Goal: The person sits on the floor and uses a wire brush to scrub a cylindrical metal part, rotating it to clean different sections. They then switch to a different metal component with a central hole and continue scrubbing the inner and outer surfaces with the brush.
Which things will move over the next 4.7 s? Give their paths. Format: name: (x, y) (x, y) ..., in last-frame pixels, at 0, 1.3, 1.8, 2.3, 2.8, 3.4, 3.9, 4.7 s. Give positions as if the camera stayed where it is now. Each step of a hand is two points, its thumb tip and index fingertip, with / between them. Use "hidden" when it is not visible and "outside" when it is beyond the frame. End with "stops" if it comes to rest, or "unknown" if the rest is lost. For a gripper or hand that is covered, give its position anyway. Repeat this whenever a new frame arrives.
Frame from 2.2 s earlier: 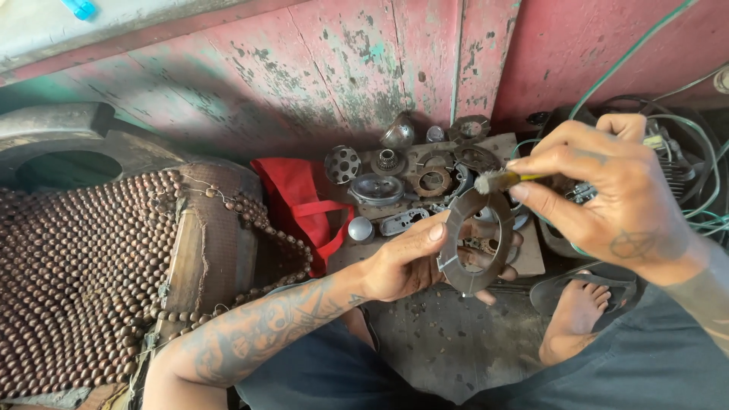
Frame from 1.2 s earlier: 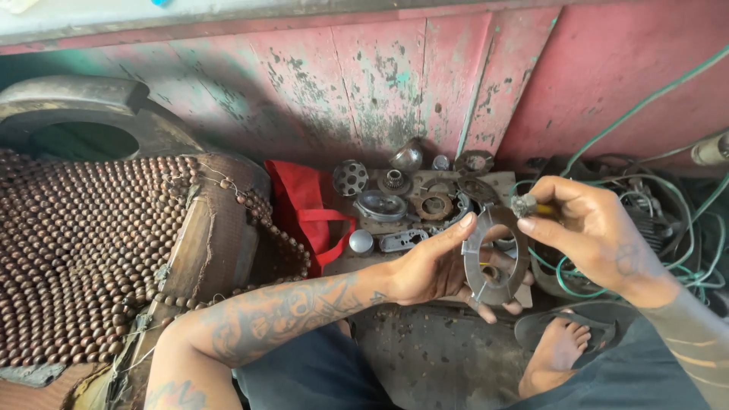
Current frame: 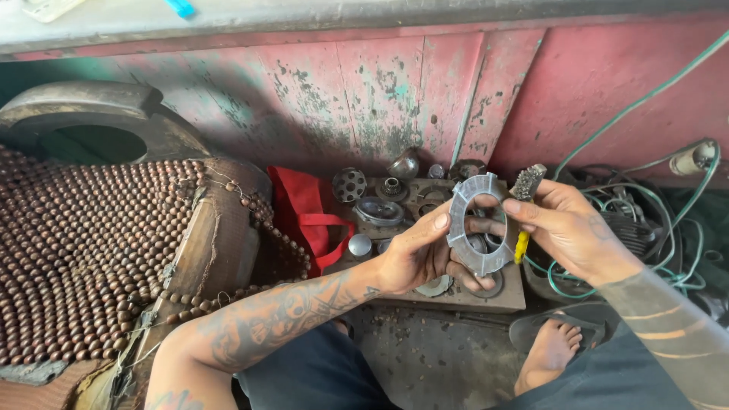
flat slotted metal ring: (481, 224) (480, 230) (476, 222) (454, 235) (468, 253) (467, 246) (471, 242) (480, 253)
yellow-handled wire brush: (525, 212) (510, 203) (500, 197) (545, 186) (508, 223) (504, 220) (502, 224) (527, 215)
left hand: (445, 218)/(491, 201) (462, 232)/(494, 199) (461, 224)/(488, 196) (421, 202)/(483, 214) (446, 237)/(487, 235) (439, 219)/(485, 227) (448, 220)/(489, 230) (440, 210)/(505, 244)
right hand: (515, 210)/(511, 200) (503, 219)/(492, 185) (496, 207)/(485, 180) (556, 186)/(560, 153) (501, 233)/(496, 213) (497, 224)/(490, 201) (490, 231)/(484, 209) (515, 228)/(515, 196)

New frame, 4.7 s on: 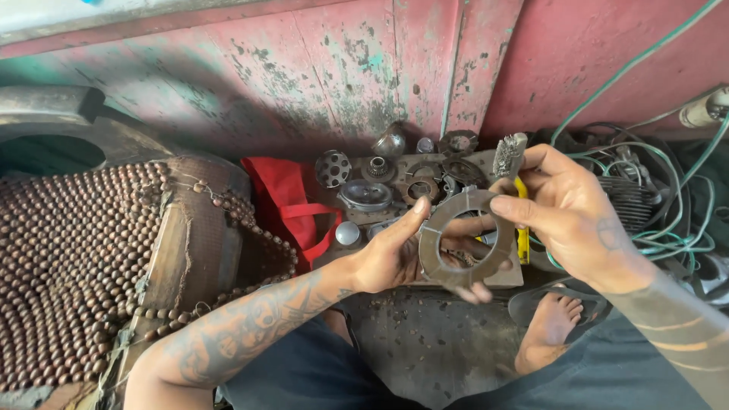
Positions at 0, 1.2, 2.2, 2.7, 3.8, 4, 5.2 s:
flat slotted metal ring: (466, 237) (447, 217) (462, 224) (456, 220) (456, 241) (456, 242) (449, 234)
yellow-handled wire brush: (516, 191) (529, 182) (487, 192) (476, 214) (511, 186) (516, 192) (490, 199)
left hand: (417, 195)/(494, 224) (412, 223)/(460, 160) (440, 220)/(470, 191) (441, 219)/(467, 186) (416, 202)/(487, 218) (414, 196)/(490, 225) (410, 212)/(473, 198)
right hand: (503, 207)/(502, 171) (515, 191)/(514, 165) (481, 206)/(486, 203) (474, 213)/(481, 214) (502, 211)/(505, 183) (495, 218)/(501, 186) (493, 204)/(488, 194)

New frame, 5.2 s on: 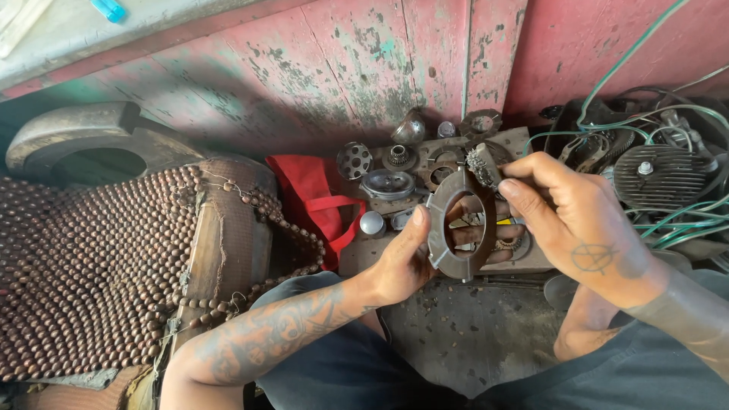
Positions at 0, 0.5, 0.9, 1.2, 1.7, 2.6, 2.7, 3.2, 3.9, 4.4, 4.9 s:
flat slotted metal ring: (461, 225) (464, 220) (469, 220) (475, 220) (463, 217) (441, 229) (441, 227) (447, 225) (458, 234) (453, 233) (450, 222)
yellow-handled wire brush: (505, 188) (492, 195) (490, 193) (490, 180) (480, 201) (580, 101) (571, 118) (503, 172) (542, 124) (518, 193) (512, 183)
left hand: (418, 205)/(487, 188) (445, 220)/(474, 171) (447, 213)/(482, 182) (449, 212)/(482, 182) (441, 209)/(476, 194) (389, 188)/(480, 197) (390, 189)/(480, 196) (413, 197)/(470, 198) (419, 205)/(487, 205) (416, 199)/(478, 201) (409, 191)/(467, 196)
right hand: (508, 193)/(503, 182) (483, 217)/(487, 215) (487, 198)/(494, 195) (489, 198)/(495, 196) (477, 203)/(487, 206) (590, 107)/(591, 89) (567, 132)/(564, 112) (474, 198)/(468, 185) (539, 140)/(533, 134) (491, 202)/(501, 196) (474, 196)/(488, 194)

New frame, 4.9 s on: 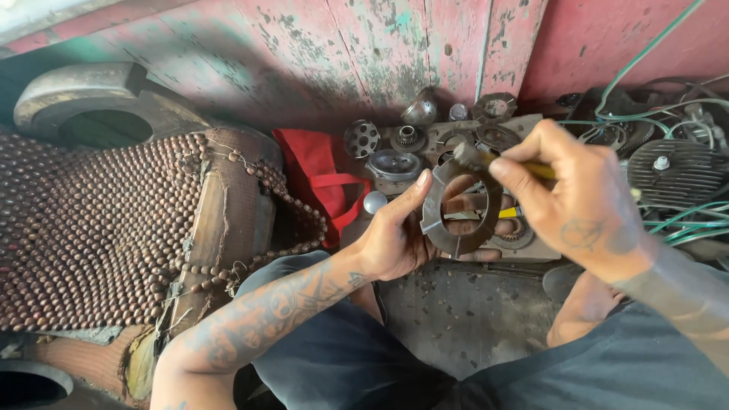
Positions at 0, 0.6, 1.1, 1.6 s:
yellow-handled wire brush: (533, 169) (506, 211) (522, 196) (623, 116)
left hand: (421, 171)/(481, 180) (425, 171)/(487, 189) (427, 175)/(490, 187) (420, 186)/(479, 195)
right hand: (490, 180)/(505, 179) (484, 207)/(489, 207) (495, 198)/(506, 192) (627, 118)/(638, 103)

